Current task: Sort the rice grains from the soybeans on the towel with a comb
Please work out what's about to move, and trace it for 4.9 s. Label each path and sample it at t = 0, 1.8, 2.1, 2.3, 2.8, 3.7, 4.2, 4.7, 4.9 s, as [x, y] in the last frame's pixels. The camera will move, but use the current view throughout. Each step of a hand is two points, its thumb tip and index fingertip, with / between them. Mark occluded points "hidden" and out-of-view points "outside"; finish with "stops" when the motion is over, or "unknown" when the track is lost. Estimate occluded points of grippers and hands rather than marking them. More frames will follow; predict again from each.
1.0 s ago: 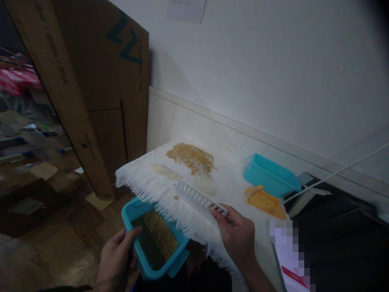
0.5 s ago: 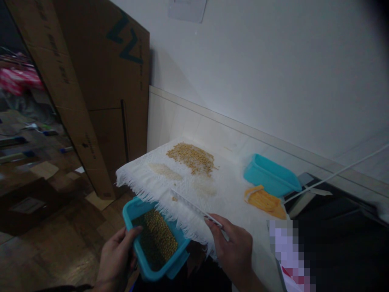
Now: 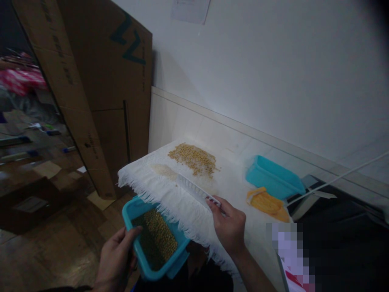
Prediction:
white plastic comb: [198, 192] [277, 198] [284, 211] [255, 189] [212, 175] [211, 184] [214, 193] stops
small cluster of soybeans: hidden [193, 178] [193, 178] [193, 178] [193, 178] [188, 186] [188, 191] stops
left hand: [141, 226]/[138, 241] [147, 224]/[142, 239] [148, 225]/[142, 240] [149, 225]/[143, 239] [146, 224]/[144, 237] [145, 227]/[141, 241] [146, 229]/[142, 240] stops
right hand: [212, 203]/[209, 199] [290, 209]/[289, 203] [300, 225]/[300, 218] [276, 198]/[273, 192] [225, 177]/[223, 177] [225, 188]/[223, 187] [230, 198]/[228, 196] stops

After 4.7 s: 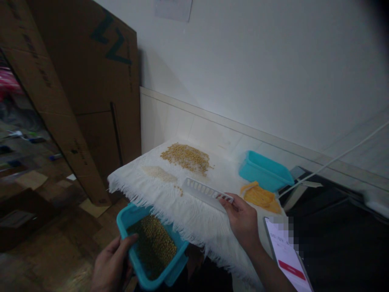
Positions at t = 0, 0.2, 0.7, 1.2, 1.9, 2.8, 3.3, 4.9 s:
white plastic comb: [207, 194] [206, 193] [203, 196] [197, 200] [199, 200] [201, 196] [201, 196] [187, 209]
small cluster of soybeans: [180, 191] [180, 192] [178, 194] [176, 196] hidden hidden hidden [167, 199]
right hand: [222, 198]/[220, 197] [221, 198]/[219, 197] [217, 201]/[214, 200] [208, 213]/[205, 208] [214, 215]/[211, 209] [215, 207]/[213, 202] [215, 208]/[214, 203] [202, 219]/[197, 215]

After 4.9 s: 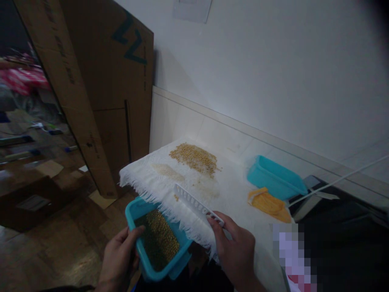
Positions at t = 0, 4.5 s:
white plastic comb: [198, 208] [217, 199]
right hand: [213, 219]/[208, 215] [231, 210]/[229, 207]

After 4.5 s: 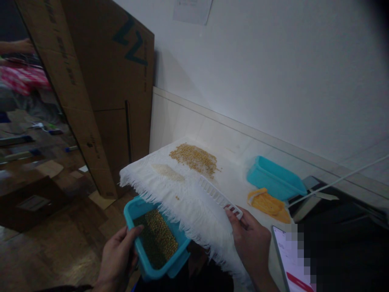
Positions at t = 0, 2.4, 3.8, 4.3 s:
white plastic comb: [217, 200] [223, 181] [208, 187] [221, 189]
small pile of white rice: hidden [207, 188] [203, 190] [186, 176]
right hand: [230, 210]/[229, 207] [235, 191]/[232, 188] [222, 195]/[217, 191] [234, 202]/[231, 197]

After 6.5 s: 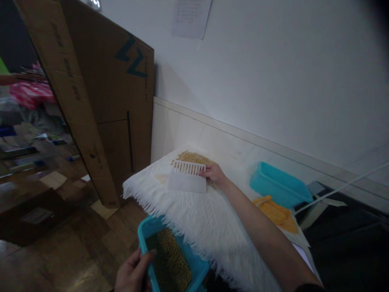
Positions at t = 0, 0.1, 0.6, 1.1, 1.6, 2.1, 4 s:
white plastic comb: [188, 177] [185, 178] [197, 171] [209, 181] [202, 185] [193, 187] [220, 201]
right hand: [198, 174]/[197, 170] [195, 175]/[194, 171] [209, 170]/[210, 169] [220, 188]/[218, 189] [215, 191]/[212, 191] [206, 191]/[204, 191] [228, 219]/[227, 198]

